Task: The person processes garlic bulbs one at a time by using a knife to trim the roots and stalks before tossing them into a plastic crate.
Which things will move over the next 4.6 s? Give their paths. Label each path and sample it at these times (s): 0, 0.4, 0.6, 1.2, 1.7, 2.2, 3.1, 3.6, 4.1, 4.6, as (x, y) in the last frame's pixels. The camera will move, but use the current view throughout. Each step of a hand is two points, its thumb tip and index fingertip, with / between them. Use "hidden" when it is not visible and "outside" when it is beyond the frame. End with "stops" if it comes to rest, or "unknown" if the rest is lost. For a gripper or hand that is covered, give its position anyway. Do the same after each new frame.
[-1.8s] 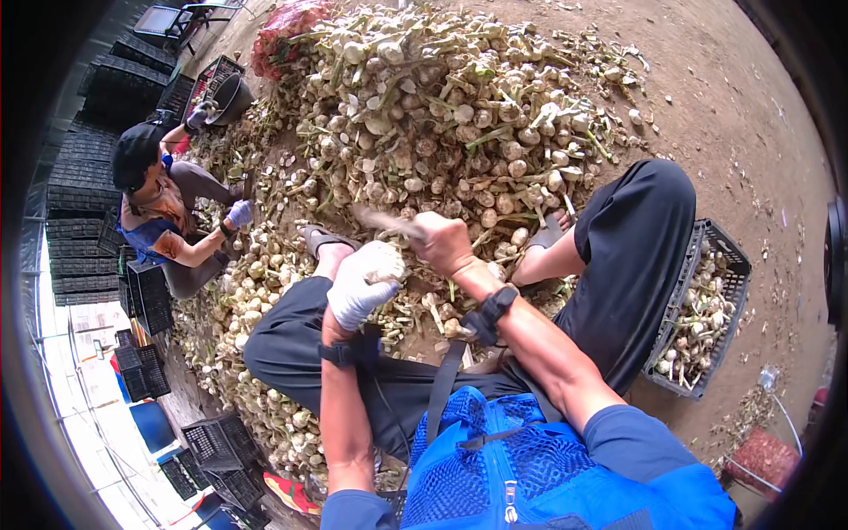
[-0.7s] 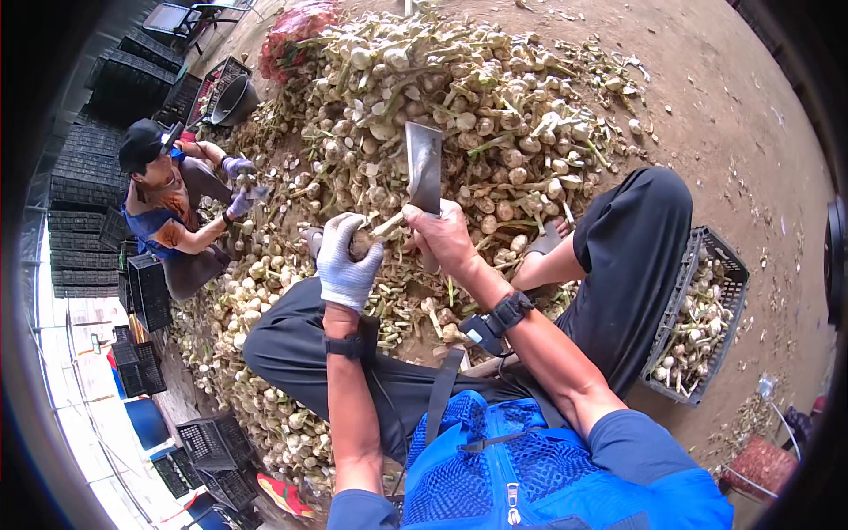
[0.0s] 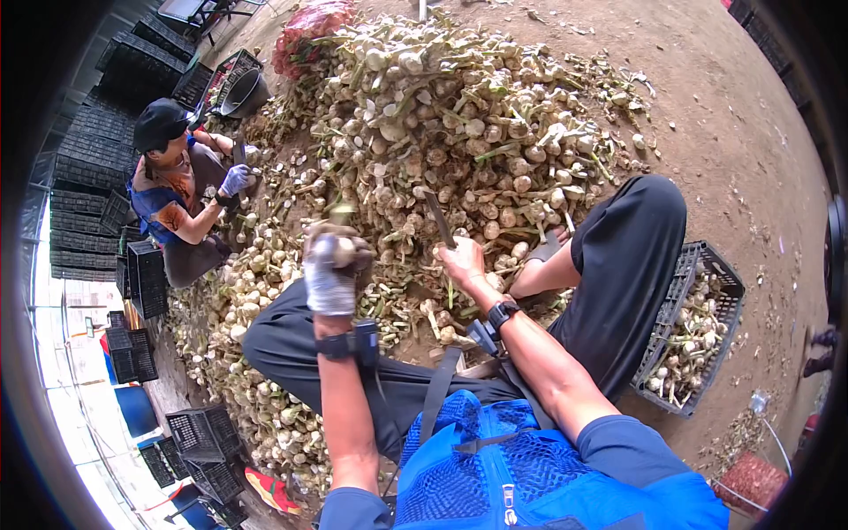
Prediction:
broad-bladed knife: (441, 225) (484, 191) (483, 197) (454, 196) (378, 248) (385, 254) (431, 206) (412, 234) (490, 201) (495, 197)
garlic bulb: hidden hidden hidden (405, 249) (374, 232) (377, 238) (353, 221) (360, 250) (207, 314) hidden
left hand: (310, 244)/(320, 229) (359, 247)/(360, 238) (425, 289)/(410, 288) (408, 258)/(408, 247) (386, 246)/(387, 238) (392, 256)/(385, 242) (367, 225)/(351, 198) (379, 239)/(376, 234) (294, 257)/(299, 240) (455, 254)/(429, 251)
right hand: (443, 247)/(449, 249) (466, 205)/(466, 209) (466, 210)/(466, 213) (451, 213)/(455, 223) (400, 248)/(409, 240) (401, 254)/(408, 245) (411, 220)/(413, 231) (406, 235)/(415, 236) (471, 217)/(468, 224) (478, 210)/(478, 219)

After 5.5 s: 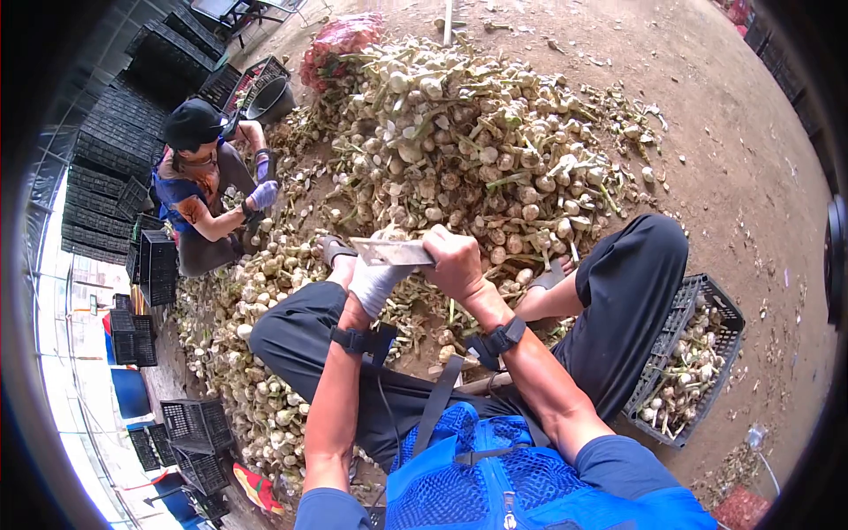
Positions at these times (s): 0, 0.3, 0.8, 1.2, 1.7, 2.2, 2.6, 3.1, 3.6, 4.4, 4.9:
broad-bladed knife: (401, 253) (399, 269) (424, 238) (449, 220) (453, 207) (431, 259) (501, 229) (505, 229) (497, 221) (398, 253) (434, 247)
garlic bulb: (391, 238) (393, 249) (398, 259) (401, 240) (391, 252) (381, 253) (229, 282) hidden hidden hidden hidden
garlic bulb: hidden hidden hidden hidden hidden hidden hidden hidden hidden (385, 240) (400, 258)
left hand: (406, 253)/(406, 240) (398, 257)/(403, 247) (415, 271)/(405, 249) (422, 254)/(405, 226) (405, 255)/(398, 231) (396, 249)/(394, 240) (238, 289)/(251, 256) (424, 256)/(410, 242) (430, 255)/(416, 237) (401, 251)/(401, 237) (423, 265)/(414, 253)
right hand: (419, 257)/(428, 247) (415, 269)/(423, 259) (447, 244)/(452, 244) (441, 241)/(441, 247) (430, 231)/(433, 237) (431, 269)/(438, 269) (484, 244)/(484, 250) (488, 241)/(489, 247) (481, 236)/(480, 243) (412, 263)/(421, 251) (452, 259)/(458, 258)

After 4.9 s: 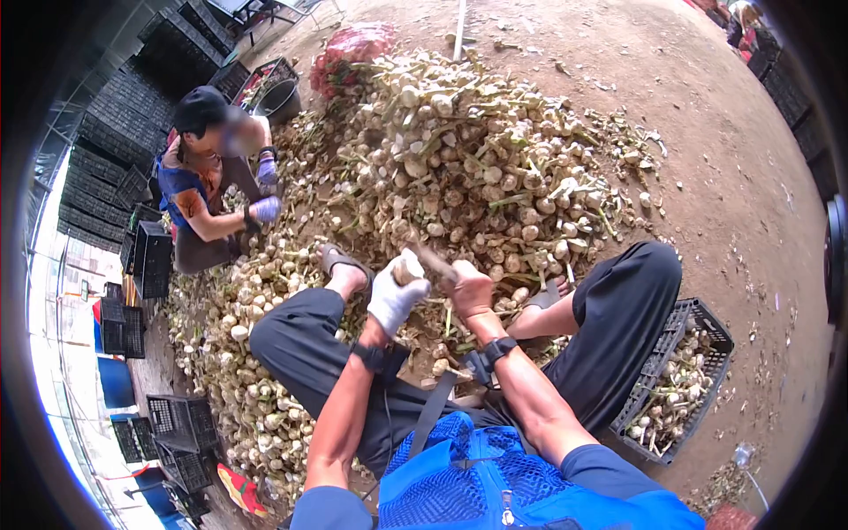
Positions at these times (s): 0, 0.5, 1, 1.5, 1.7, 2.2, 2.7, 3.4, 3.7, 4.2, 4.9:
broad-bladed knife: (436, 262) (439, 254) (464, 230) (444, 294) (473, 264) (516, 242) (499, 243) (417, 268) (419, 277) (499, 246) (455, 232)
garlic bulb: (405, 272) (397, 259) (406, 278) (361, 260) (253, 269) hidden hidden hidden hidden hidden hidden
garlic bulb: hidden hidden hidden hidden hidden hidden (440, 288) (410, 256) (410, 263) (417, 265) (390, 259)
left hand: (428, 280)/(419, 268) (403, 259)/(408, 248) (421, 279)/(415, 264) (376, 253)/(371, 244) (280, 258)/(266, 255) (454, 314)/(440, 312) (438, 295)/(436, 286) (425, 265)/(426, 259) (426, 276)/(425, 272) (437, 271)/(431, 262) (410, 260)/(396, 241)
right hand: (453, 275)/(459, 274) (429, 266)/(424, 276) (442, 248)/(444, 256) (451, 308)/(456, 309) (472, 283)/(475, 288) (498, 253)/(498, 261) (486, 257)/(486, 264) (433, 275)/(441, 267) (434, 279)/(440, 273) (485, 263)/(485, 268) (438, 253)/(436, 250)

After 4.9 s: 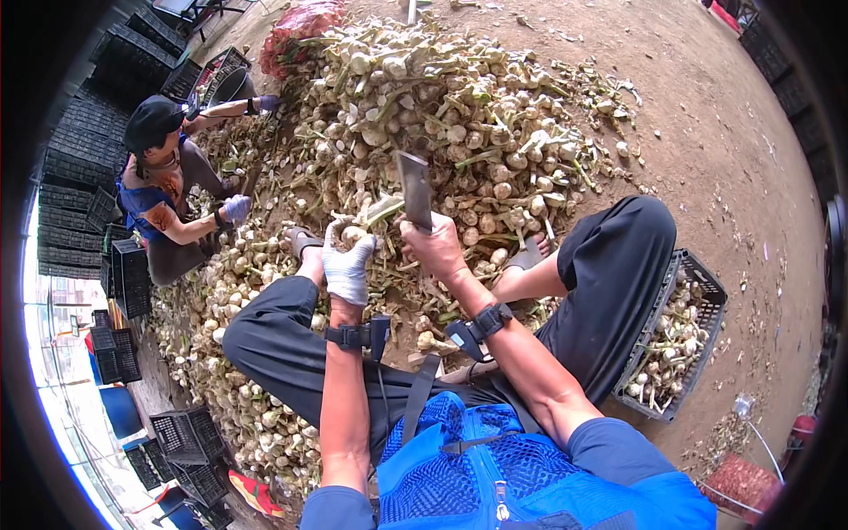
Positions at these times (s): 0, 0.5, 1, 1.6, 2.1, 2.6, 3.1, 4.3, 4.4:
broad-bladed knife: (417, 199) (434, 228) (409, 248) (417, 245) (422, 230) (396, 256) (498, 178) (437, 181) (423, 189)
garlic bulb: (351, 237) (341, 240) (356, 242) (365, 252) (366, 246) (351, 236) hidden hidden hidden
left hand: (372, 236)/(355, 217) (348, 231)/(343, 225) (367, 236)/(363, 233) (363, 237)/(361, 238) (373, 239)/(364, 234) (364, 234)/(354, 223) (312, 239)/(309, 228) (413, 223)/(401, 200) (403, 220)/(391, 193)
right hand: (401, 224)/(399, 221) (432, 251)/(435, 254) (397, 242)/(406, 245) (406, 242)/(415, 243) (424, 247)/(429, 247) (416, 272)/(418, 272) (476, 192)/(476, 197) (436, 204)/(441, 211) (427, 208)/(437, 214)

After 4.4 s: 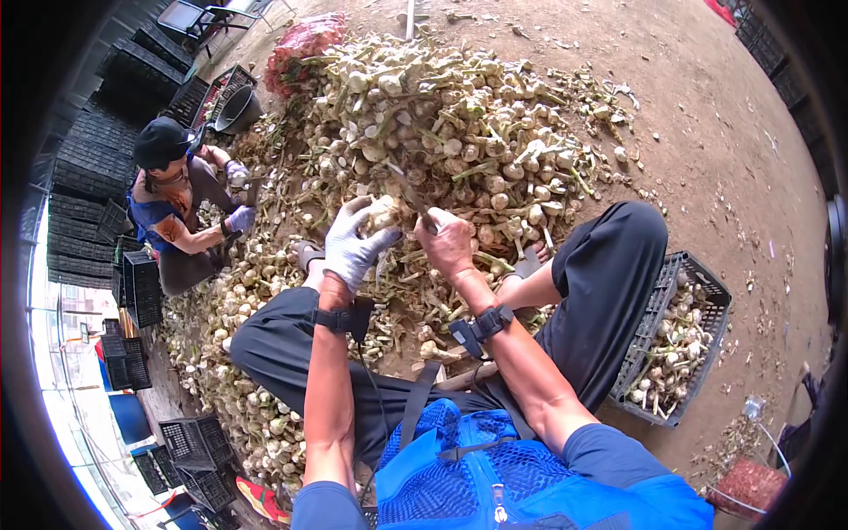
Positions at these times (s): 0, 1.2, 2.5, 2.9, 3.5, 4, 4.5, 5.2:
broad-bladed knife: (416, 203) (412, 234) (392, 228) (432, 225) (507, 185) (509, 182) (399, 222) (389, 258)
garlic bulb: (384, 212) (382, 257) (336, 238) (278, 247) hidden hidden hidden hidden
garlic bulb: hidden hidden hidden hidden (464, 289) (455, 274) (367, 227) (379, 242)
left hand: (396, 232)/(384, 207) (399, 266)/(391, 248) (339, 244)/(349, 227) (251, 263)/(268, 229) (468, 295)/(456, 282) (464, 272)/(459, 269) (379, 230)/(383, 223) (398, 258)/(387, 241)
right hand: (420, 220)/(430, 226) (423, 248)/(427, 246) (394, 250)/(397, 250) (432, 249)/(435, 253) (484, 197)/(485, 203) (485, 195)/(484, 202) (410, 230)/(420, 226) (401, 250)/(408, 245)

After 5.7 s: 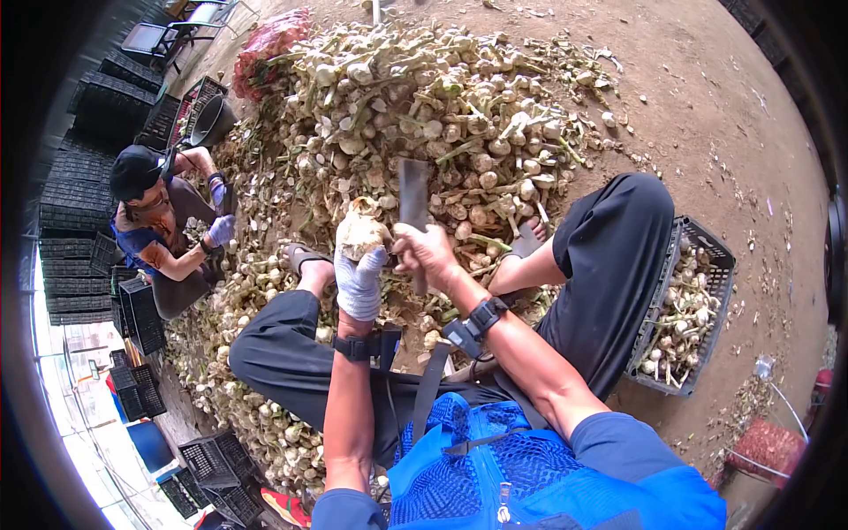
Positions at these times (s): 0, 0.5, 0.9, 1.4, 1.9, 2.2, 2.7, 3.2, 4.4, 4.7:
broad-bladed knife: (413, 209) (399, 191) (387, 253) (516, 144) (514, 152) (503, 154) (434, 185) (402, 225) (397, 261) (424, 207)
garlic bulb: (360, 235) (318, 240) (305, 244) (214, 344) hidden hidden hidden hidden hidden hidden
garlic bulb: hidden hidden hidden hidden (432, 239) (420, 232) (404, 220) (359, 233) (374, 254) (357, 255)
left hand: (382, 247)/(365, 219) (335, 254)/(329, 222) (306, 257)/(317, 234) (303, 254)/(304, 236) (441, 252)/(422, 230) (431, 235)/(415, 227) (421, 229)/(397, 206) (364, 244)/(369, 227) (395, 267)/(393, 257) (376, 262)/(364, 236)
right hand: (399, 227)/(401, 238) (385, 220)/(386, 228) (398, 274)/(402, 275) (488, 146)/(486, 161) (488, 158)/(487, 168) (477, 163)/(475, 173) (412, 196)/(409, 205) (392, 227)/(401, 222) (405, 253)/(411, 249) (422, 233)/(425, 240)

